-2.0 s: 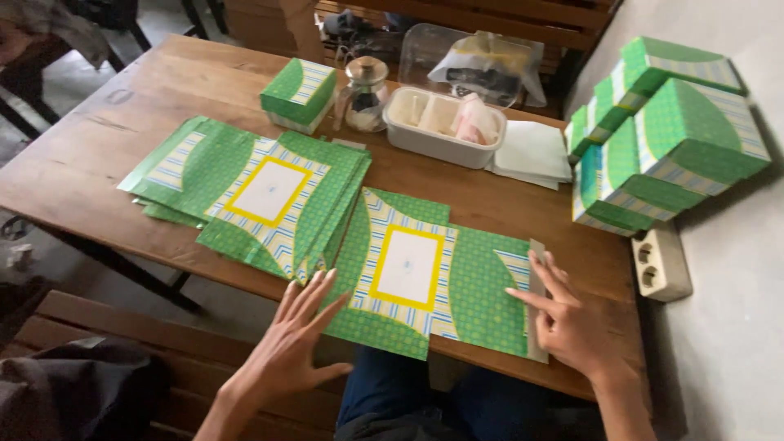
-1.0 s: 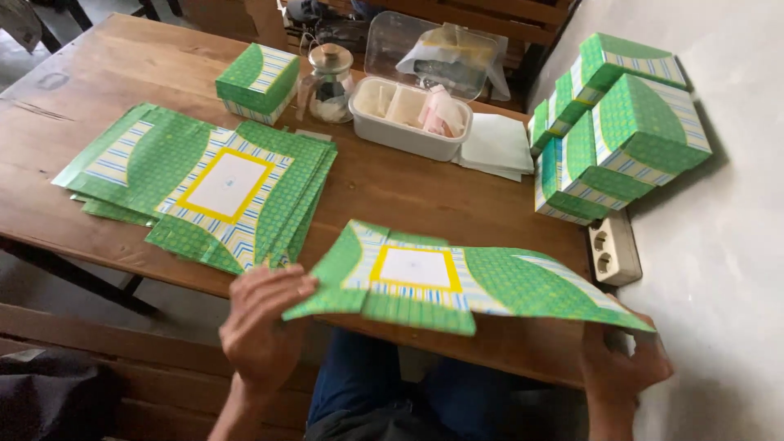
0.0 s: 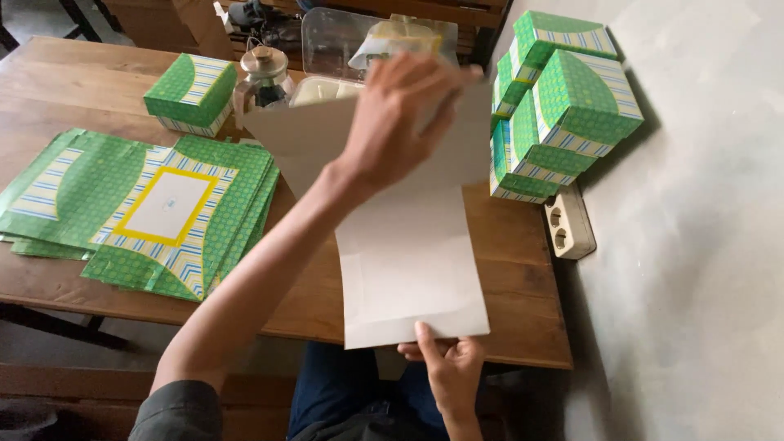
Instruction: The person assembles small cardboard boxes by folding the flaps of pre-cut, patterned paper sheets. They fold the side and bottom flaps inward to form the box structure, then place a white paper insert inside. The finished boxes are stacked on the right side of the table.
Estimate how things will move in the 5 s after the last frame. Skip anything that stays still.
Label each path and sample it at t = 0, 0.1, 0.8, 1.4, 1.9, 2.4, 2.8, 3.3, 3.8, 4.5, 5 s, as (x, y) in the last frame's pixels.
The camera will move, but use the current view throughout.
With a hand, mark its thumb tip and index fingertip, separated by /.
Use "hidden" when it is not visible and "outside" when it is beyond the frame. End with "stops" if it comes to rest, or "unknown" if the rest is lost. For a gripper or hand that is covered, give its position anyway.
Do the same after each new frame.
green patterned cardboard box sheet: (399, 206) (402, 215) (402, 230) (397, 236) (395, 232) (396, 231) (400, 236) stops
left hand: (456, 92)/(470, 75) (464, 109)/(475, 99) (451, 287)/(457, 255) (401, 358)/(409, 325) (404, 318)/(405, 303) (400, 378)/(396, 332) (404, 332)/(403, 318) (421, 369)/(419, 330) (425, 382)/(427, 341) (436, 396)/(442, 333) (434, 404)/(440, 337)
right hand: (417, 324)/(412, 328) (414, 329)/(414, 326) (419, 332)/(424, 318) (441, 356)/(448, 334) (411, 350)/(408, 327) (423, 346)/(433, 311) (470, 342)/(479, 311) (479, 358)/(483, 337) (457, 360)/(462, 333) (457, 369)/(446, 352) (455, 352)/(452, 327)

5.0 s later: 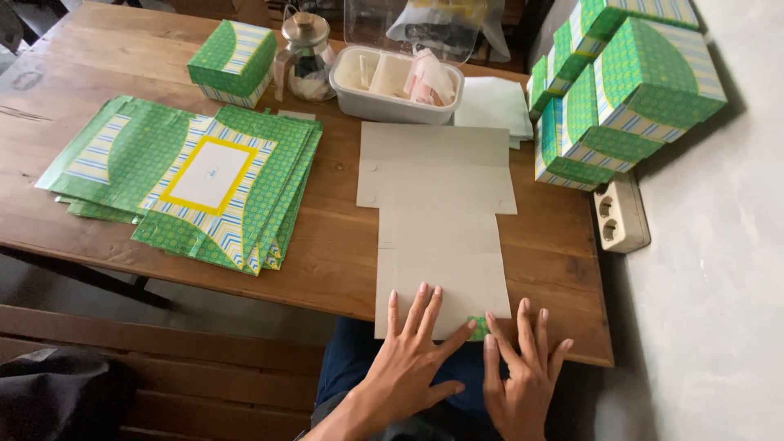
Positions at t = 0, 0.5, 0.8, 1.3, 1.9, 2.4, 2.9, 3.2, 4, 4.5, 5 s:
left hand: (464, 389)/(474, 324) (457, 388)/(473, 325) (452, 382)/(471, 323) (452, 380)/(474, 323) (456, 377)/(473, 322) (458, 377)/(475, 322) (457, 378)/(474, 324) (457, 377)/(473, 324) stops
right hand: (489, 340)/(487, 315) (482, 305)/(511, 273) (482, 321)/(511, 285) (487, 328)/(514, 290) (485, 317)/(514, 280) (488, 325)/(515, 289) (487, 312)/(513, 286) (484, 308)/(509, 284) (491, 333)/(505, 293) (488, 317)/(509, 285) (486, 321)/(497, 288)

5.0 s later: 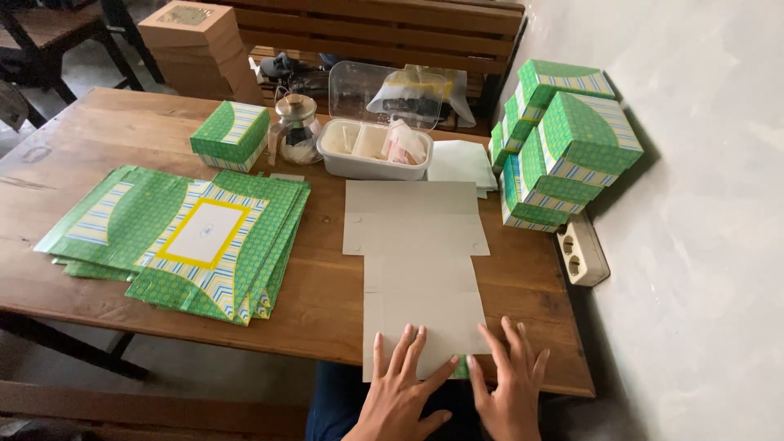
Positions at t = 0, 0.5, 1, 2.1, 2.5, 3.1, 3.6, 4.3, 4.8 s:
left hand: (450, 415)/(458, 359) (400, 394)/(385, 345) (385, 397)/(363, 357) (388, 376)/(396, 368) (396, 352)/(403, 308) (396, 360)/(404, 309) (395, 379)/(405, 308) (392, 384)/(405, 308) (393, 364)/(404, 309)
right hand: (471, 359)/(478, 326) (465, 378)/(434, 337) (412, 378)/(417, 334) (399, 365)/(416, 326) stops

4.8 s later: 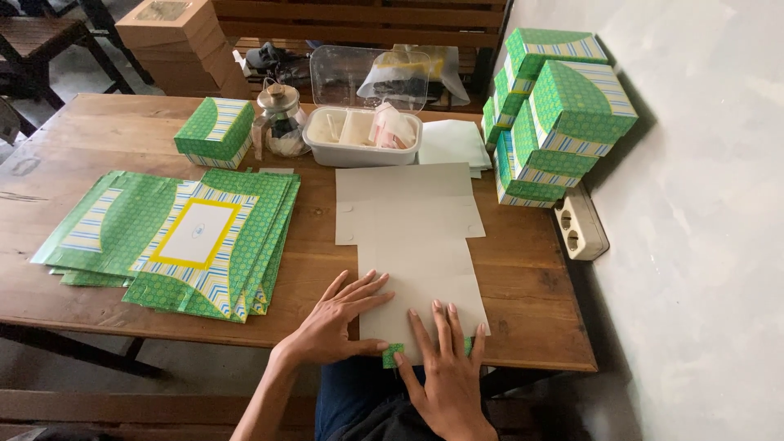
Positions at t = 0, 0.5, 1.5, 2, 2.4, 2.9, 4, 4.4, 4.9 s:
green patterned cardboard box sheet: (413, 254) (412, 255) (411, 251) (412, 248) (406, 222) (408, 212) stops
left hand: (387, 350)/(396, 294) (389, 368)/(398, 293) (370, 221)/(366, 202) (345, 173)/(346, 169) (344, 137)/(345, 112) (372, 306)/(375, 285) (393, 335)/(384, 296) (394, 345)/(388, 303) (391, 311)/(391, 280)
right hand: (396, 355)/(411, 311) (396, 355)/(410, 310) (395, 351)/(407, 307) (394, 351)/(409, 306) (386, 316)/(400, 278) (394, 302)/(404, 267) stops

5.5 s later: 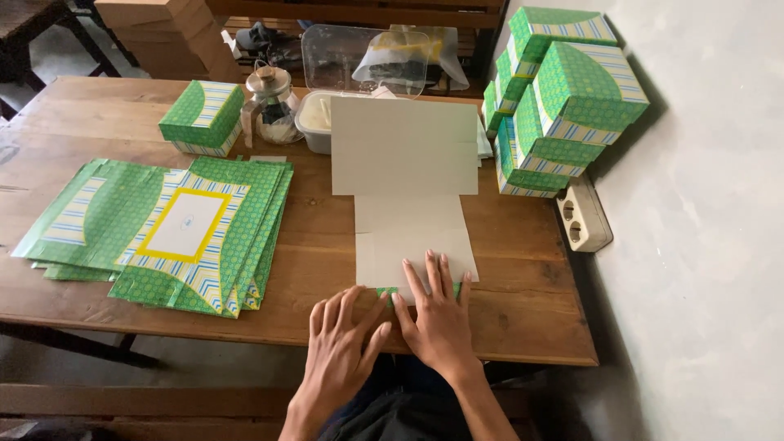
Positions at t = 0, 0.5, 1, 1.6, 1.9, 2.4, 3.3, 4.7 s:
left hand: (386, 328)/(388, 295) (387, 320)/(387, 287) (388, 311)/(386, 288) (379, 292)/(367, 281) (375, 284)/(367, 274) (383, 298)/(367, 277) (451, 319)/(459, 292) (444, 316)/(444, 283)
right hand: (394, 297)/(404, 261) (393, 299)/(403, 261) (468, 301)/(445, 280) (467, 298)/(470, 289) (462, 298)/(476, 301) (460, 296)/(477, 303) (465, 288)/(477, 296) (447, 316)/(447, 281)

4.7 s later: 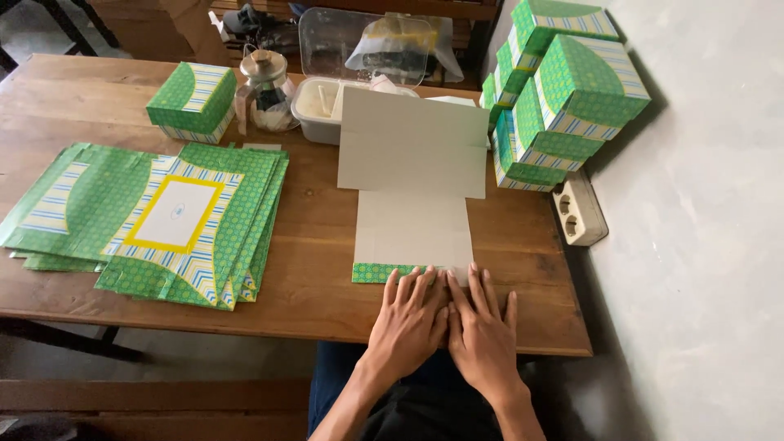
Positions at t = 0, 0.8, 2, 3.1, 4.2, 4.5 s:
green patterned cardboard box sheet: (413, 202) (414, 203) (414, 203) (413, 201) (399, 208) (394, 206)
left hand: (445, 308)/(446, 276) (441, 310)/(440, 276) (444, 312)/(445, 278) (442, 310)/(446, 275) (395, 298)/(399, 265) (363, 288)/(331, 255)
right hand: (447, 308)/(448, 273) (435, 271)/(446, 236) (444, 294)/(450, 260) (444, 306)/(449, 273) (395, 301)/(405, 260) (388, 303)/(392, 264)

